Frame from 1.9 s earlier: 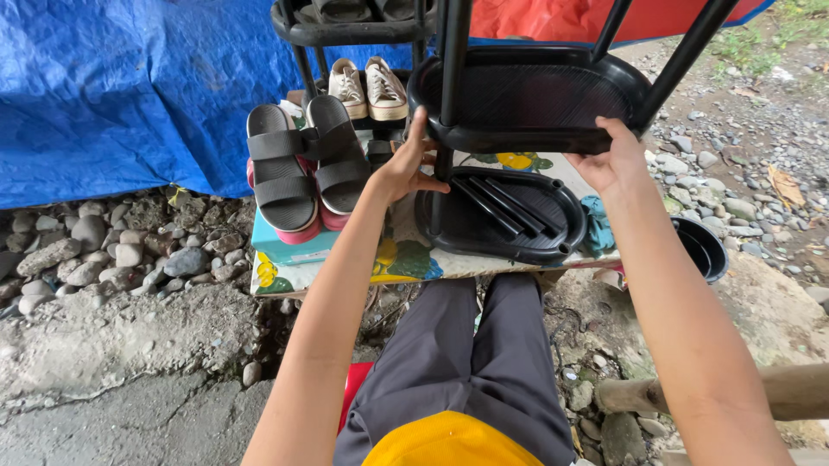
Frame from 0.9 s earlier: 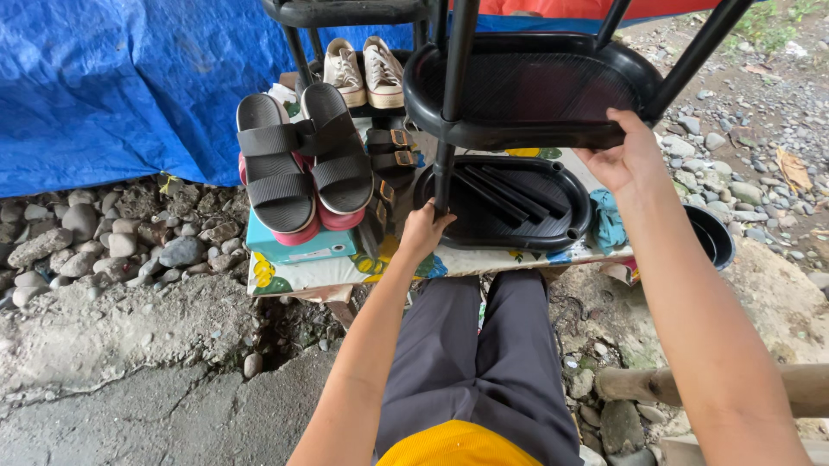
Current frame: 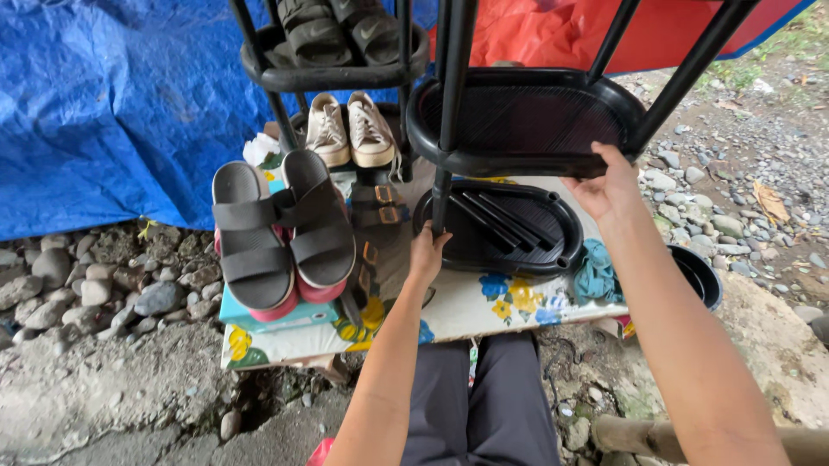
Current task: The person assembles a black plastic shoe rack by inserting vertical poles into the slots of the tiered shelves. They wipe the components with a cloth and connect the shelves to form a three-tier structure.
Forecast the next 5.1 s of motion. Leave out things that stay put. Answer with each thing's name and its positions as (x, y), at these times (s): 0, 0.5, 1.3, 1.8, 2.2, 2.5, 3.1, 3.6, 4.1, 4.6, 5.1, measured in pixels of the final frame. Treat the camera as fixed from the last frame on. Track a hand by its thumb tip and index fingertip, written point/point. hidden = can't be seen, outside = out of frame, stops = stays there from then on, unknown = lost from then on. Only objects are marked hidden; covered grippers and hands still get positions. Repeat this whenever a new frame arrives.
two-tier black plastic rack: (538, 71) (557, 38) (558, 49) (559, 44) (562, 50) (560, 40) (588, 18) (589, 22) (553, 59) (537, 81) (530, 86)
black plastic pole: (439, 207) (439, 197) (440, 192) (441, 189) (443, 186) (441, 188) (445, 203) stops
left hand: (449, 234)/(440, 231) (448, 223)/(441, 220) (453, 185)/(439, 170) (450, 191)/(438, 171) (452, 190)/(440, 169) (450, 191)/(441, 173) (438, 171)/(436, 142) (457, 125)/(449, 105) (458, 128)/(449, 123) (452, 148)/(442, 138) (443, 164)/(443, 160)
right hand: (596, 144)/(586, 149) (588, 139)/(601, 145) (584, 141)/(593, 146) (587, 142)/(611, 149) (588, 146)/(592, 158) (590, 140)/(610, 147) (619, 118)/(619, 122) (616, 123)/(607, 127) (571, 142)/(567, 157) (549, 161)/(566, 167) (562, 169)/(560, 172)

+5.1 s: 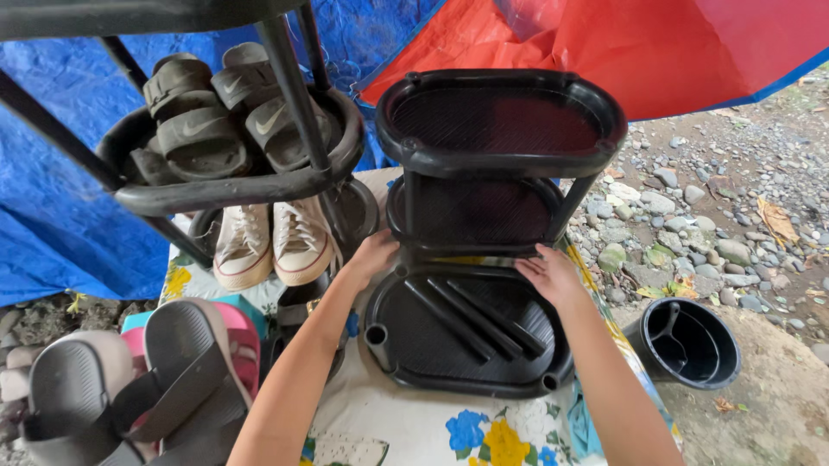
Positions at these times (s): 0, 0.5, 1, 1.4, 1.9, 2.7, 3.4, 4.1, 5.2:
black oval shelf tray: (466, 330) (464, 333) (446, 368) (444, 391) (444, 377) (448, 378) (446, 382) (446, 377) (450, 375)
black plastic pole: (381, 352) (381, 352) (353, 383) (346, 403) (338, 412) (342, 403) (341, 402) (343, 393) (353, 382)
left hand: (396, 244)/(397, 235) (380, 336)/(384, 329) (363, 389)/(362, 364) (369, 407)/(362, 367) (372, 407)/(366, 368) (373, 406)/(367, 364) (371, 407)/(363, 362) (371, 404)/(365, 362) (380, 426)/(357, 383)
right hand: (541, 245)/(539, 244) (552, 348)/(561, 322) (539, 370)/(544, 344) (386, 401)/(385, 352) (343, 407)/(344, 384) (346, 402)/(348, 380) (343, 402)/(345, 381) (353, 404)/(351, 384) (471, 390)/(469, 365)

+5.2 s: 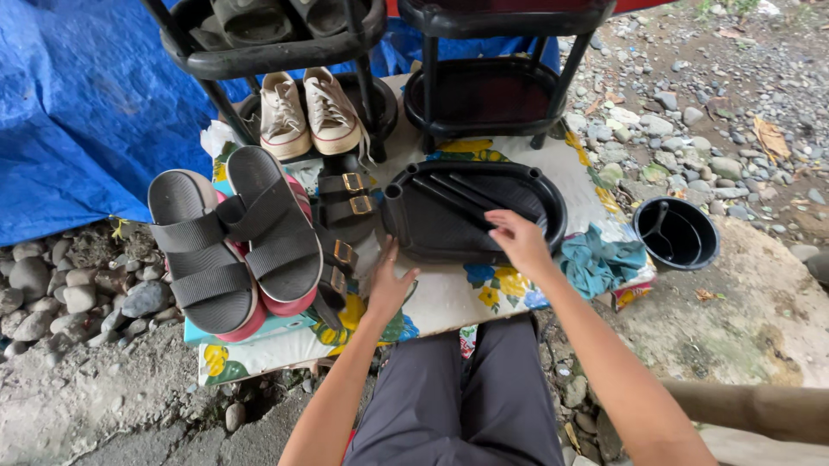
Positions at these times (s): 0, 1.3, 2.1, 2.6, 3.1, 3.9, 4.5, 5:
black plastic pole: (453, 206) (533, 203) (541, 212) (544, 188) (526, 176) (559, 215) (554, 220) (556, 209)
teal cloth: (600, 261) (575, 204) (569, 207) (577, 238) (593, 219) (613, 226) stops
left hand: (417, 270)/(396, 239) (527, 228)/(526, 205) (550, 166)/(543, 182) (531, 150)/(550, 173) (529, 146)/(531, 152) (511, 261)/(517, 233) (512, 249)/(518, 235) (509, 251)/(516, 240)
right hand: (490, 232)/(488, 212) (567, 202)/(571, 195) (556, 198)/(546, 193) (569, 227)/(560, 219) (581, 236)/(609, 210) (541, 237)/(543, 221) (545, 259)/(550, 265) (538, 232)/(534, 213)

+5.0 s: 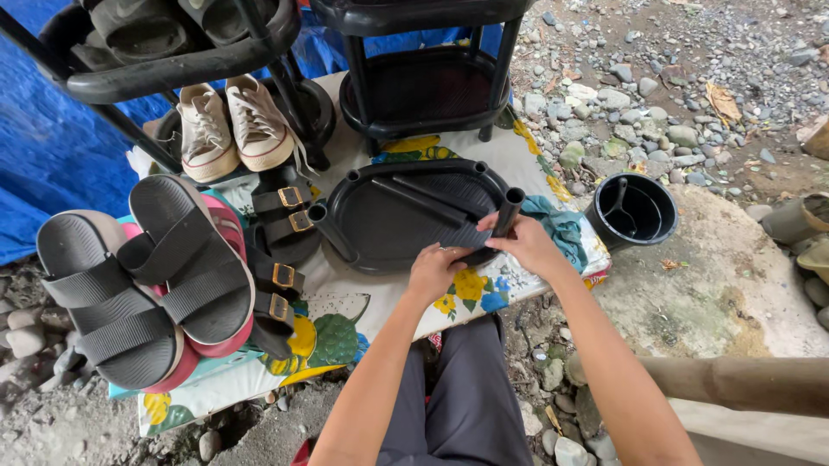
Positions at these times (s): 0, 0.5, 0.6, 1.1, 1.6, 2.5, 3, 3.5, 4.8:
black plastic pole: (505, 219) (507, 221) (510, 216) (511, 220) (512, 220) (514, 224) (508, 225) (493, 236) (493, 236)
black plastic pole: (417, 202) (417, 202) (417, 202) (417, 202) (417, 202) (417, 202) (417, 202) (416, 210) (336, 146)
left hand: (464, 264)/(470, 251) (464, 265)/(470, 251) (465, 264)/(470, 251) (521, 225)/(512, 201) (517, 226)/(510, 209) (524, 226)/(521, 203) (475, 229)/(486, 188) (429, 222)/(442, 207) (349, 144)/(341, 126)
right hand: (487, 245)/(483, 225) (492, 247)/(491, 235) (492, 246)/(494, 232) (494, 246)/(503, 233) (494, 245)/(505, 231) (493, 249)/(504, 234) (495, 250)/(505, 216) (459, 269)/(454, 265) (347, 172)/(351, 158)

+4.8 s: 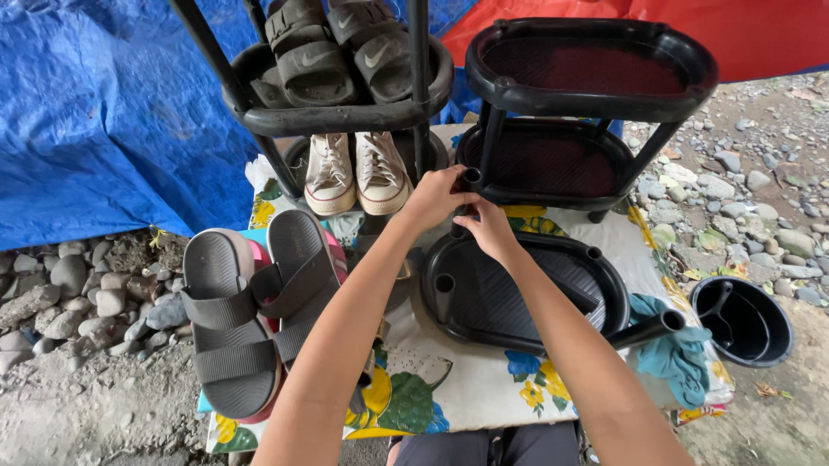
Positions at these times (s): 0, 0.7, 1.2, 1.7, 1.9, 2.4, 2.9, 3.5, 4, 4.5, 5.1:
black plastic pole: (565, 285) (565, 285) (565, 285) (565, 285) (565, 285) (565, 285) (565, 285) (565, 285) (554, 303) (590, 246) (672, 221)
left hand: (476, 199)/(469, 179) (474, 201)/(467, 183) (474, 203)/(470, 188) (448, 254)/(444, 228) (446, 256)/(446, 232) (443, 257)/(445, 232) (443, 257)/(445, 232) (443, 257)/(444, 231) (436, 251)/(437, 234) (485, 224)/(485, 205) (587, 263)/(580, 247)
right hand: (457, 219)/(462, 206) (455, 224)/(464, 214) (454, 222)/(464, 213) (453, 223)/(453, 216) (454, 226)/(453, 219) (451, 221)/(454, 210) (453, 225)/(454, 213) (464, 243)/(469, 218) (532, 288)/(531, 265) (566, 212)/(585, 189) (638, 227)/(643, 203)

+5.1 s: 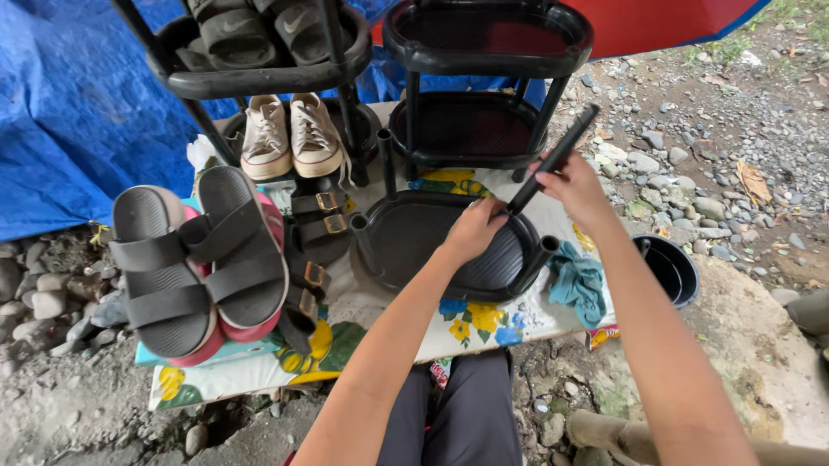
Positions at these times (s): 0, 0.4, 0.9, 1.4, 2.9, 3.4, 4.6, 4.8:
black plastic pole: (551, 162) (541, 175) (539, 200) (517, 186) (531, 176) stops
left hand: (504, 218)/(499, 205) (476, 258)/(463, 226) (504, 214)/(512, 171) (519, 203)/(518, 195) (493, 258)/(471, 218) unknown
right hand: (541, 180)/(545, 159) (530, 188)/(538, 170) (536, 185)/(519, 178) (535, 191)/(521, 183) (515, 204)/(535, 185) (519, 192)/(525, 182) (516, 199)/(523, 175) (517, 201)/(522, 187)

